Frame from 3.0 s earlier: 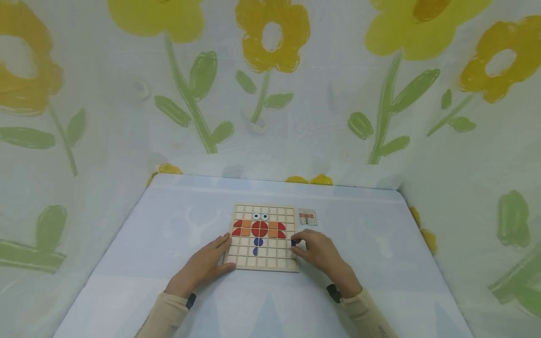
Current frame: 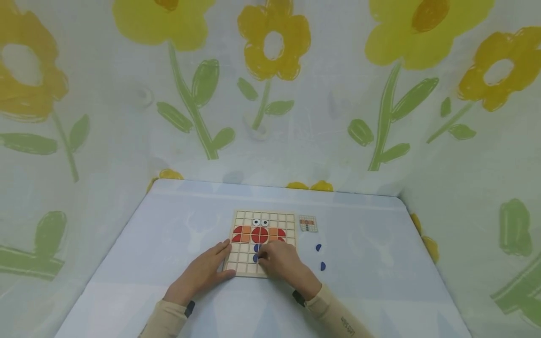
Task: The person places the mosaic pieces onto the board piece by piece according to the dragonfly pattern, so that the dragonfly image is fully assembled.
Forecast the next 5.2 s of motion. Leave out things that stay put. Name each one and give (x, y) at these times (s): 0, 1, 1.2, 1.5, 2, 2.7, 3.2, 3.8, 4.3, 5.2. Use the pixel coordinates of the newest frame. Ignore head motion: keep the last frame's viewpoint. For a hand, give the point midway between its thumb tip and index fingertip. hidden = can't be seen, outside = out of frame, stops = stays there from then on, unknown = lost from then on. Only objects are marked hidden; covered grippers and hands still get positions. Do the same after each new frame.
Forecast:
blue semicircle mosaic piece: (319, 247) (319, 247) (319, 247) (319, 247) (319, 247) (319, 248) (319, 247) (317, 247) (306, 245) (267, 253)
right hand: (255, 261) (269, 253) (279, 247) (301, 239) (316, 246) (317, 251) (318, 251) (316, 251) (303, 248) (264, 257)

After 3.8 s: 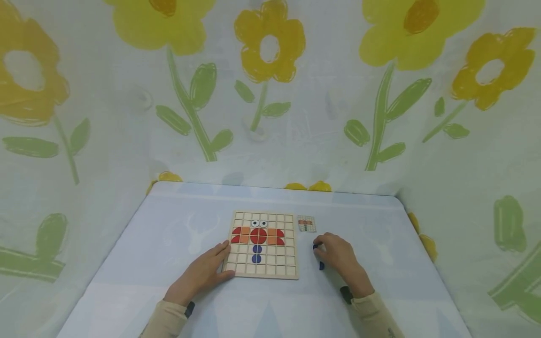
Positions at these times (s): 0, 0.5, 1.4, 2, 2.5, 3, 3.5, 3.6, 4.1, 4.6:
blue semicircle mosaic piece: (315, 246) (304, 245) (265, 253) (253, 267) stops
right hand: (314, 250) (301, 248) (262, 257) (249, 270) (248, 271) (247, 272) (247, 273) (247, 273) (248, 272) (259, 269)

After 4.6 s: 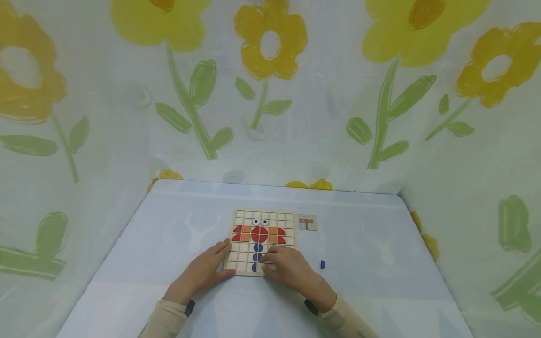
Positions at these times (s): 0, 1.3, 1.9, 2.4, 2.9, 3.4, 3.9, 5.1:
blue semicircle mosaic piece: (323, 265) (323, 265) (323, 264) (321, 263) (315, 259) (291, 256) (270, 261) (260, 267)
right hand: (259, 269) (325, 256) (322, 267) (318, 267) (311, 263) (289, 260) (265, 265) (256, 269)

